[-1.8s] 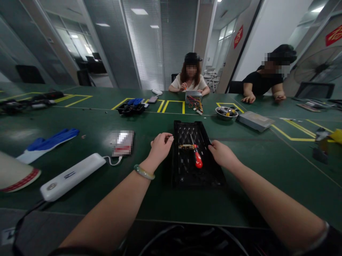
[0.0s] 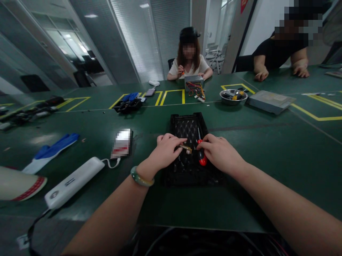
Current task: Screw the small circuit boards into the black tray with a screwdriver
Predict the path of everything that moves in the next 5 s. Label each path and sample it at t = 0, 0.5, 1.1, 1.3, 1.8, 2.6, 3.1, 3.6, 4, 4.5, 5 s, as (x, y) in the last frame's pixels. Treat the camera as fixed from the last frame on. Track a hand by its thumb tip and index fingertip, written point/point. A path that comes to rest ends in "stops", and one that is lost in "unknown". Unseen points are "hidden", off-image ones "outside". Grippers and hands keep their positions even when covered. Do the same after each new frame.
small yellow circuit board: (185, 148) (193, 155) (183, 175) (182, 178) (180, 179) (183, 179) (183, 181) (188, 182) stops
left hand: (182, 147)/(187, 140) (190, 159)/(192, 148) (175, 137)/(175, 129) (175, 138)/(174, 130) (176, 138)/(170, 128) (174, 141)/(171, 129) stops
right hand: (205, 148)/(198, 149) (197, 160)/(194, 150) (189, 175)/(188, 175) (189, 177)/(188, 177) (187, 176)/(187, 177) (187, 174)/(188, 176) (187, 175)/(188, 178) (193, 164)/(188, 162) (188, 165)/(183, 166) (186, 166)/(186, 169) (176, 172)/(177, 174)

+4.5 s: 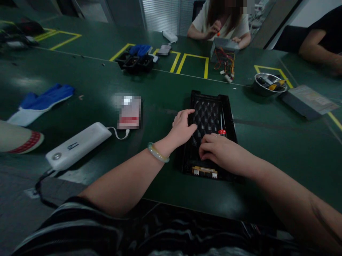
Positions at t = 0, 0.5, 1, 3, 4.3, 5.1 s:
red and black screwdriver: (223, 133) (223, 133) (223, 133) (276, 153) (266, 161) (258, 153)
left hand: (193, 125)/(194, 111) (193, 126)/(193, 111) (193, 126)/(194, 111) (205, 145)/(195, 159) (204, 149)/(193, 164) (204, 151)/(191, 163)
right hand: (204, 155)/(203, 159) (195, 160)/(195, 162) (194, 162)/(193, 160) (261, 160)/(265, 139) (228, 177)/(245, 143) (230, 171)/(244, 126)

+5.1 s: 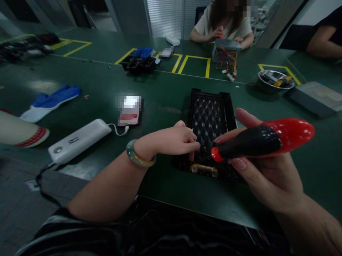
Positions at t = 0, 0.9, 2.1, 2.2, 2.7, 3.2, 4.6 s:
red and black screwdriver: (256, 142) (248, 142) (258, 122) (248, 124) (282, 118) (304, 113) outside
tiny metal screw: hidden hidden hidden hidden (201, 133) (208, 135) (227, 151)
left hand: (201, 146)/(188, 159) (203, 149)/(190, 158) (199, 126)/(195, 142) (197, 119)/(194, 136) (197, 131)/(202, 131) (207, 139)/(206, 139) (216, 150)/(215, 145)
right hand: (226, 163)/(240, 112) (221, 167)/(211, 152) (228, 138)/(237, 120) (222, 139)/(229, 122) (241, 130)/(257, 113) (257, 126)/(275, 110) (304, 138)/outside

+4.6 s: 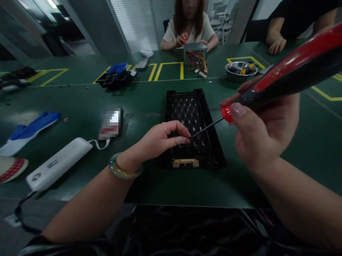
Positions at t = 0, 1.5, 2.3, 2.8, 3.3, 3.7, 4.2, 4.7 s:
red and black screwdriver: (275, 82) (210, 102) (209, 102) (226, 97) (221, 102) (222, 103) (216, 108) (218, 110)
left hand: (188, 141)/(188, 137) (194, 156)/(201, 144) (193, 156)/(198, 147) (192, 156)/(201, 143) (194, 155)/(199, 145) (192, 155)/(198, 145) (193, 154)/(197, 146) (189, 156)/(196, 149)
right hand: (232, 109)/(257, 87) (204, 128)/(202, 110) (203, 128)/(203, 113) (210, 130)/(213, 116) (209, 135)/(211, 123) (207, 136)/(210, 124) (205, 138)/(209, 127) (210, 144)/(206, 128)

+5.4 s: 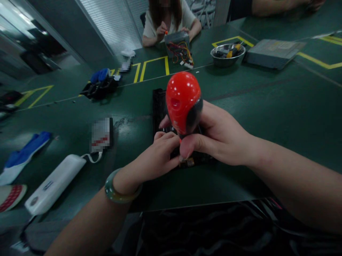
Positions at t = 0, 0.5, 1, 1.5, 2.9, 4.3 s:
red and black screwdriver: (184, 107) (189, 103) (177, 99) (187, 103) (183, 107) (246, 47)
left hand: (184, 156)/(186, 149) (184, 157)/(189, 150) (184, 157)/(189, 148) (183, 157)/(189, 151) (185, 158)/(191, 151) (166, 132)/(172, 115)
right hand: (177, 146)/(174, 132) (178, 140)/(169, 114) (176, 136)/(162, 101) (183, 140)/(165, 87) (184, 147)/(166, 94) (202, 89)/(211, 66)

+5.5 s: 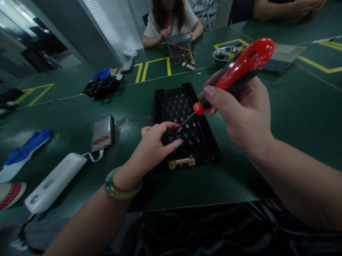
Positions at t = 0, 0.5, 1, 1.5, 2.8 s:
red and black screwdriver: (230, 78) (241, 72) (208, 99) (207, 100) (248, 72)
tiny metal screw: (178, 130) (178, 136) (190, 145) (193, 146) (198, 157)
left hand: (180, 141)/(179, 127) (178, 135)/(176, 132) (186, 149)/(189, 143) (186, 149)/(191, 145) (197, 157)/(199, 155)
right hand: (203, 91)/(210, 88) (208, 94)/(218, 89) (195, 116)/(202, 113) (195, 115)/(202, 113) (213, 98)/(221, 94)

